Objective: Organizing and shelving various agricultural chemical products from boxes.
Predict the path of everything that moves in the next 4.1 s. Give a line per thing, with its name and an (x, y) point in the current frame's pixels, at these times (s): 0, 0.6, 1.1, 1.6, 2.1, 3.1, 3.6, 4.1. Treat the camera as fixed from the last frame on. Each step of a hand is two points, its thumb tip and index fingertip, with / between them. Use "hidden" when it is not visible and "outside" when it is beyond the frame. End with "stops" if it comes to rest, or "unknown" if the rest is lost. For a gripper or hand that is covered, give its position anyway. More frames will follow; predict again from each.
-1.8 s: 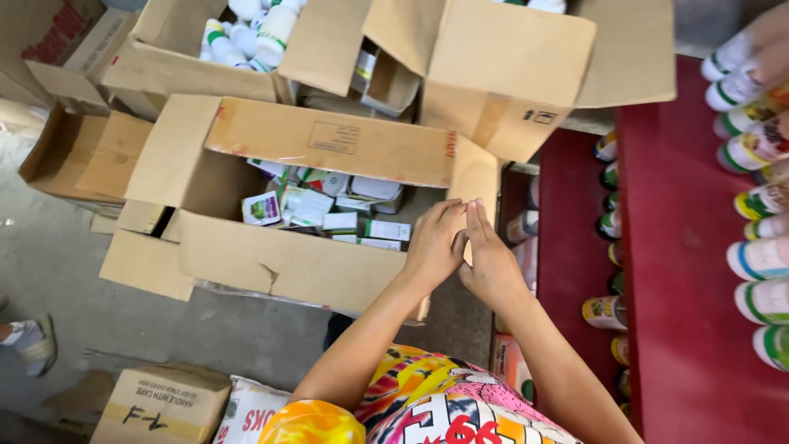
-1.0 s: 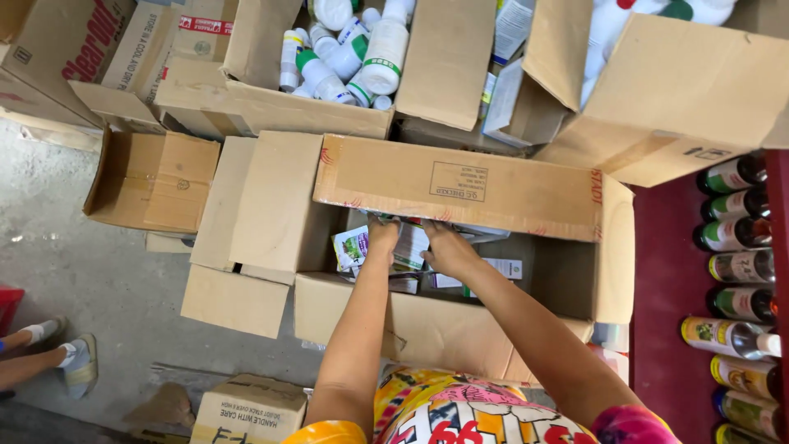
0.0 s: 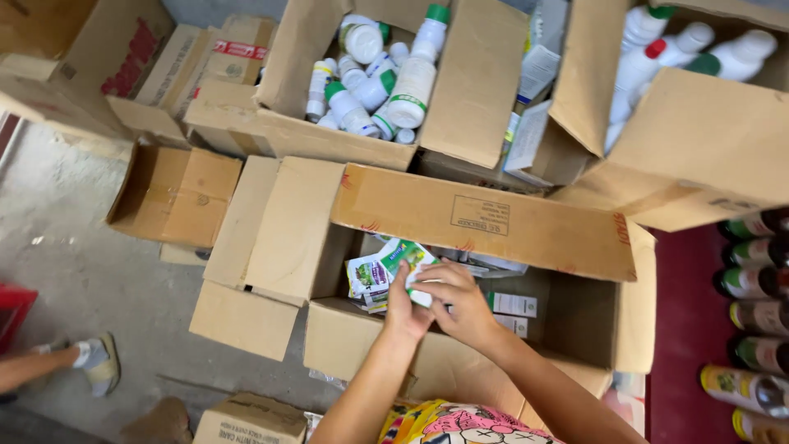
green and white Nativo box: (411, 265) (614, 343) outside outside outside hidden hidden hidden
left hand: (401, 262)/(426, 265) (587, 354)/(576, 308) outside outside unknown
right hand: (436, 298)/(415, 288) (630, 397)/(645, 359) outside outside outside unknown

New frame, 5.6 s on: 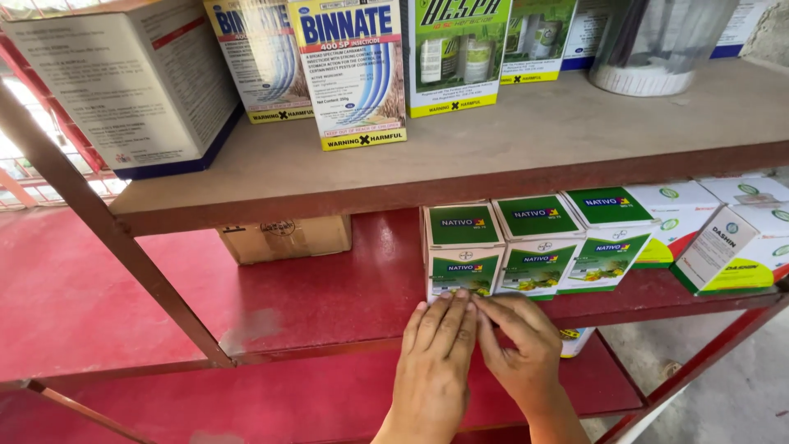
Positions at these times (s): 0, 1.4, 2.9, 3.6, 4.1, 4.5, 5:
green and white Nativo box: (464, 250) (448, 244) hidden hidden hidden hidden hidden
green and white Nativo box: (538, 247) (514, 264) hidden hidden hidden hidden hidden
left hand: (462, 346)/(468, 302) (448, 327)/(449, 273) outside outside outside outside outside
right hand: (481, 311)/(480, 296) (468, 253)/(481, 198) outside outside outside outside outside

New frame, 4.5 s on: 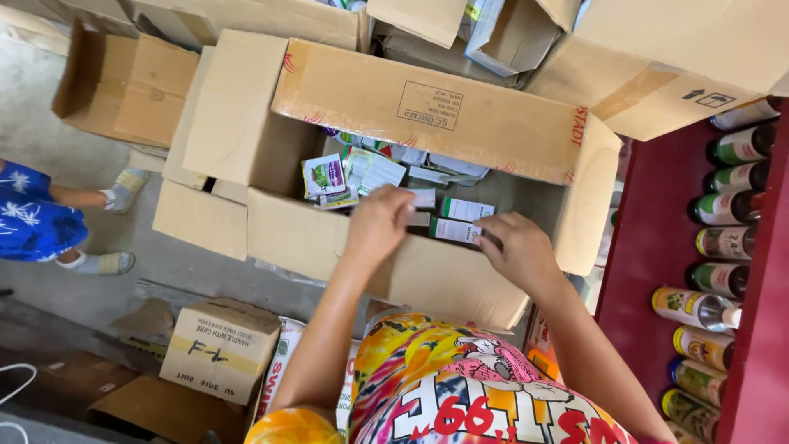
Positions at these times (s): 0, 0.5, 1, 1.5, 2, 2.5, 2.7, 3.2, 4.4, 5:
white and yellow Dashin box: (456, 231) (448, 228) (438, 224) (455, 212) (588, 284) outside outside outside outside outside
left hand: (409, 208)/(411, 200) (381, 174)/(381, 169) (412, 221)/(414, 209) (412, 218)/(420, 183) (551, 271)/(563, 253) outside outside unknown
right hand: (478, 238)/(481, 226) (442, 210)/(439, 185) (424, 201)/(423, 195) (455, 219)/(465, 183) (657, 299)/(664, 280) outside outside outside unknown

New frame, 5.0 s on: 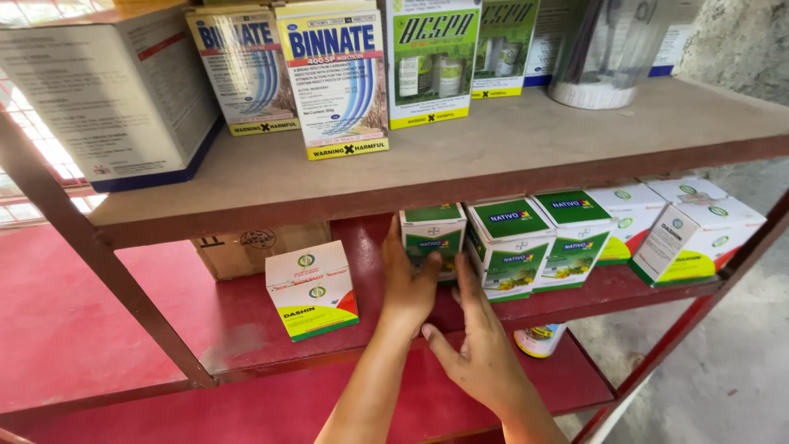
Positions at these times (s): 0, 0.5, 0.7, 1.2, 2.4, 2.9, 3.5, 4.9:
white and yellow Dashin box: (312, 290) (312, 290) (312, 290) (358, 258) (371, 242) stops
left hand: (433, 257)/(396, 217) (431, 294)/(399, 239) (357, 356)/(326, 310) (352, 305)/(310, 263) (205, 412)/(187, 379) outside unknown
right hand: (428, 327)/(464, 254) (435, 333)/(455, 265) (426, 348)/(432, 288) (369, 346)/(385, 270) (275, 409)/(280, 356) outside unknown

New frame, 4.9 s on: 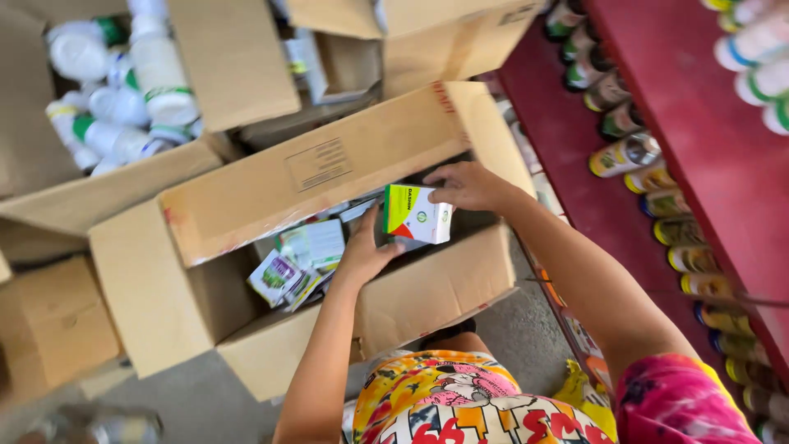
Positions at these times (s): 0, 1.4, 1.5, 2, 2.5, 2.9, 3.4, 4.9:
white and yellow Dashin box: (418, 213) outside outside outside outside outside outside outside
left hand: (400, 244)/(375, 205) outside outside outside outside outside outside outside
right hand: (435, 202)/(431, 184) outside outside outside outside outside outside outside

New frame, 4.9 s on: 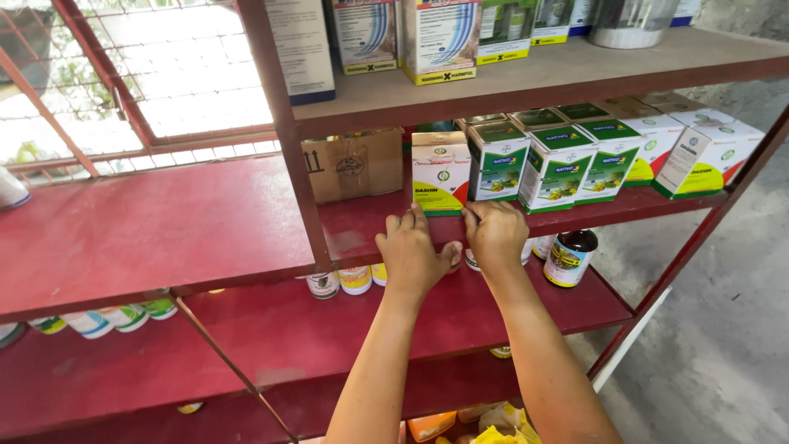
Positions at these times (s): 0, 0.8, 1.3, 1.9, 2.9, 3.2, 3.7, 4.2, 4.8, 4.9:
white and yellow Dashin box: hidden hidden hidden hidden outside outside outside outside (224, 414) (254, 396)
left hand: (458, 250)/(411, 205) (290, 366)/(251, 335) outside outside outside outside outside outside outside/(188, 409) outside/(223, 387)
right hand: (464, 212)/(467, 207) (313, 357)/(314, 332) outside outside outside outside outside outside (259, 366)/(260, 346) (290, 355)/(292, 334)

